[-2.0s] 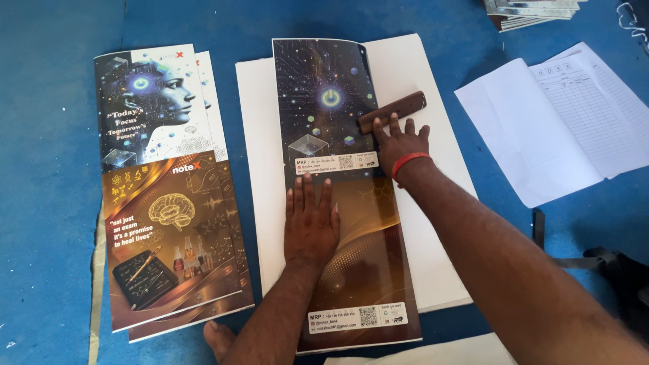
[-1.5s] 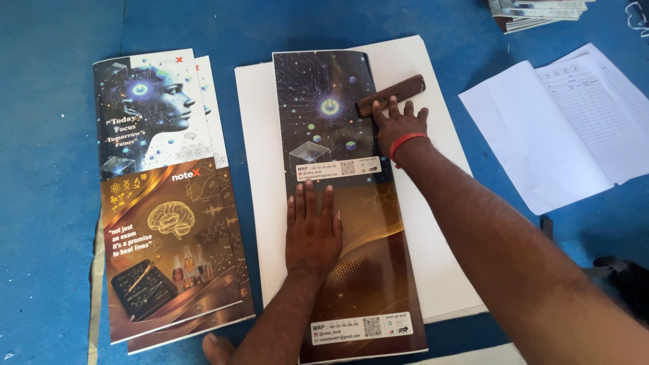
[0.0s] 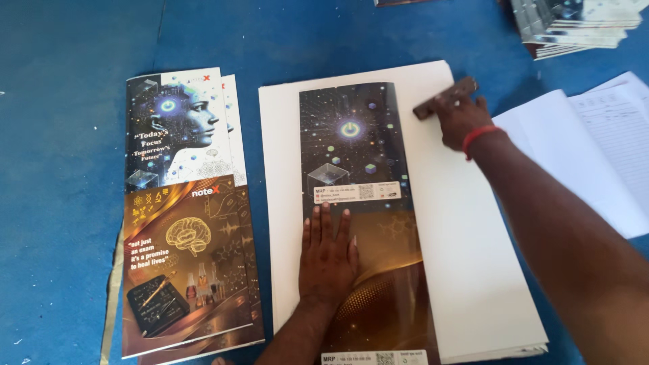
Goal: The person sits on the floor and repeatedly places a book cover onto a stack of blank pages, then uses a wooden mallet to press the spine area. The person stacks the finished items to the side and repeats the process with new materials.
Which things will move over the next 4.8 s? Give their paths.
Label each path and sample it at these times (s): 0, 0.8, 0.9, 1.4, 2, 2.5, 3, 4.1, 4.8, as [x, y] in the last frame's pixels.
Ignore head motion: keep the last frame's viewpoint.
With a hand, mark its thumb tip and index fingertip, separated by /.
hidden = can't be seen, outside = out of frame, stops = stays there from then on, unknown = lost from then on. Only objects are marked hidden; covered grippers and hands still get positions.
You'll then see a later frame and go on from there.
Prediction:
brown wooden block: [445, 97] [540, 283] [553, 298] [583, 314] stops
glossy printed notebook cover: [363, 225] [362, 209] [363, 213] [367, 215] [371, 188] [287, 153] [218, 195] [189, 191] [189, 191]
glossy printed notebook cover: hidden hidden hidden hidden hidden [336, 359] [336, 359] [396, 268] [406, 273]
left hand: [353, 242]/[344, 210] [377, 288]/[362, 264] [388, 327]/[374, 294] [377, 362]/[358, 329] [366, 362]/[361, 326] [293, 331]/[300, 297] [248, 322]/[258, 306] [343, 339]/[325, 302] [355, 336]/[327, 299]
right hand: [450, 126]/[437, 100] [522, 318]/[518, 293] [531, 307]/[537, 290] [450, 341]/[459, 315] outside/[436, 309] [244, 317]/[233, 255] [250, 357]/[246, 333] [512, 304]/[522, 282] [532, 304]/[554, 293]

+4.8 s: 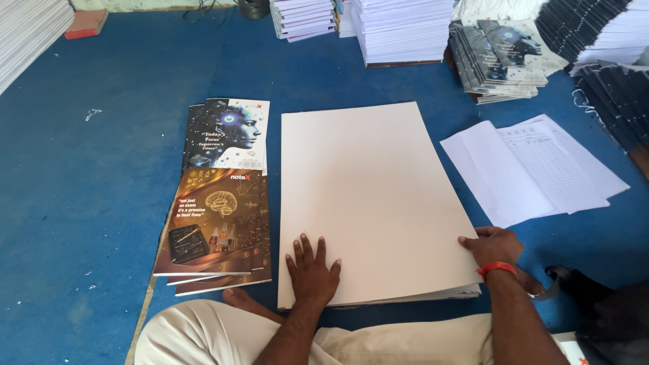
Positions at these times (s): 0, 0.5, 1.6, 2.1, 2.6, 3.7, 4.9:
glossy printed notebook cover: [369, 198] [372, 195] [372, 166] [357, 167] [360, 173] stops
left hand: [338, 261]/[319, 238] [339, 259]/[323, 236] [369, 162]/[361, 137] [371, 181]/[363, 156] [360, 187]/[351, 166] [324, 177]/[322, 181] [355, 181]/[348, 166]
right hand: [460, 239]/[477, 236] [486, 218]/[496, 211] [343, 230]/[342, 224] [360, 192]/[361, 189] [358, 171]/[364, 144] [351, 189]/[362, 154] [373, 184]/[376, 159]

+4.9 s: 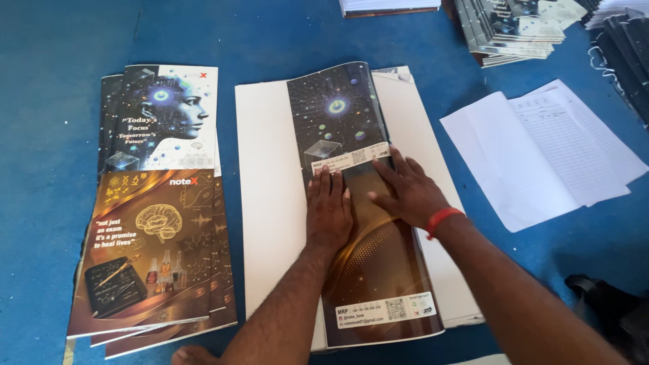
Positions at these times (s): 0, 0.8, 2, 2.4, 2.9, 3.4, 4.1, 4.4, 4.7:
brown wooden block: hidden [511, 268] [401, 165] [412, 172] [424, 191] [428, 205] [435, 245] [440, 264] [443, 283]
left hand: [346, 192]/[336, 170] [349, 192]/[338, 170] [351, 198]/[347, 172] [351, 199]/[347, 173] [351, 199]/[347, 173] stops
right hand: [372, 198]/[374, 161] [507, 276]/[515, 258] [382, 180]/[382, 161] [390, 192]/[395, 168] [399, 210]/[405, 189] [404, 222]/[411, 201] [411, 261]/[417, 238] [415, 280]/[421, 255] [418, 306]/[421, 276]

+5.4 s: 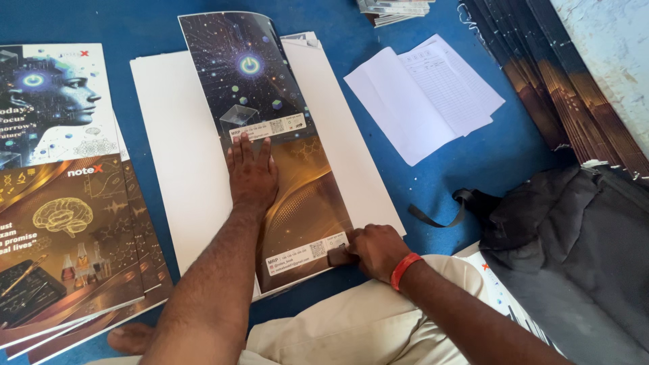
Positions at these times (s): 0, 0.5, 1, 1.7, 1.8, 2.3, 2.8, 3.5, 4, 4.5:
brown wooden block: [360, 249] [342, 210] [331, 203] [318, 142] [316, 136] [309, 115] [304, 99] [298, 72] [289, 54] [304, 45]
glossy printed notebook cover: [272, 157] [264, 163] [258, 167] [259, 170] [260, 171] [260, 171] [260, 172] [265, 177] [266, 179] [267, 171]
left hand: [271, 160]/[265, 138] [260, 168]/[257, 145] [254, 173]/[249, 150] unknown
right hand: [363, 257]/[350, 249] [351, 231]/[338, 213] [329, 207]/[323, 203] [304, 176]/[303, 148] [303, 171]/[301, 143] [293, 152]/[294, 122] [290, 129]/[289, 105] [283, 99]/[281, 77] [275, 77]/[273, 55] [287, 67]/[288, 42]

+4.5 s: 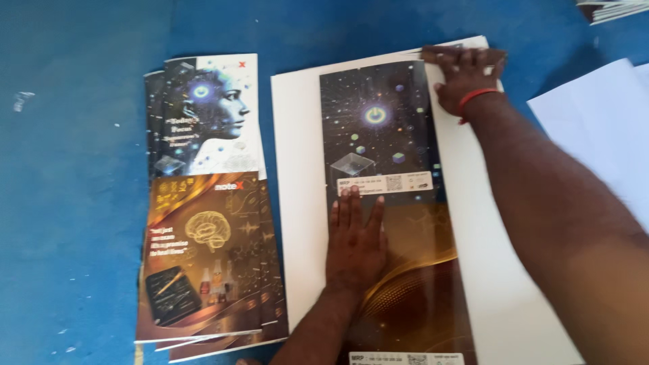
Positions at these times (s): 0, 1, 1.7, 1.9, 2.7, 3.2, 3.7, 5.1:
brown wooden block: [462, 56] [526, 258] [628, 265] [612, 276] stops
glossy printed notebook cover: [390, 217] [375, 210] [388, 213] [394, 215] [395, 181] [249, 144] [198, 215] [198, 215]
glossy printed notebook cover: hidden hidden hidden hidden hidden [385, 326] [385, 326] [489, 332]
left hand: [377, 231]/[374, 199] [376, 240]/[371, 209] outside/[389, 337] outside/[373, 335] outside/[360, 337] [320, 342]/[333, 318] [401, 349]/[386, 322] outside/[435, 335]
right hand: [435, 86]/[441, 54] [529, 307]/[523, 270] [626, 316]/outside [554, 335]/[572, 308] outside/[474, 300] [207, 314]/[208, 259] [291, 354]/[289, 330] outside

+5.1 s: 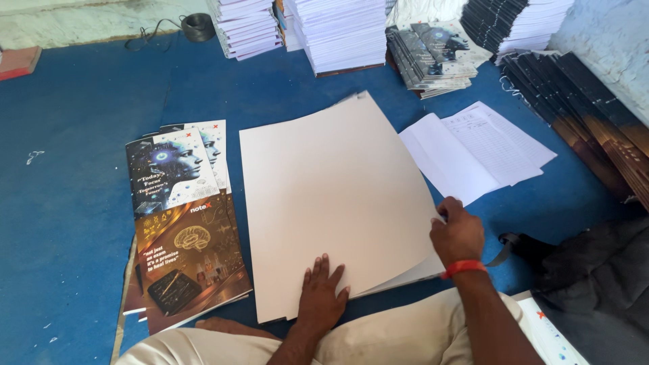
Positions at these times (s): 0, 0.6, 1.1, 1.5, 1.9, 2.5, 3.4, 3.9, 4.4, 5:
brown wooden block: [446, 230] [446, 230] [446, 230] [446, 230] [446, 230] [446, 230] [446, 230] [446, 230] [446, 230] [431, 214]
glossy printed notebook cover: [338, 208] [348, 181] [319, 172] [311, 175] [312, 182] stops
left hand: [347, 289]/[341, 265] [343, 258]/[346, 253] [313, 192]/[312, 205] [306, 198]/[301, 211] [292, 207]/[278, 203] [281, 206]/[282, 208] [288, 213]/[292, 204] [303, 205]/[297, 192] stops
right hand: [433, 220]/[439, 213] [344, 258]/[335, 247] [305, 276]/[307, 266] [316, 208]/[318, 180] [311, 196]/[316, 158] [305, 204]/[309, 165] [305, 204]/[310, 168] [311, 201]/[312, 170] [406, 215]/[405, 197] [420, 207]/[429, 198]

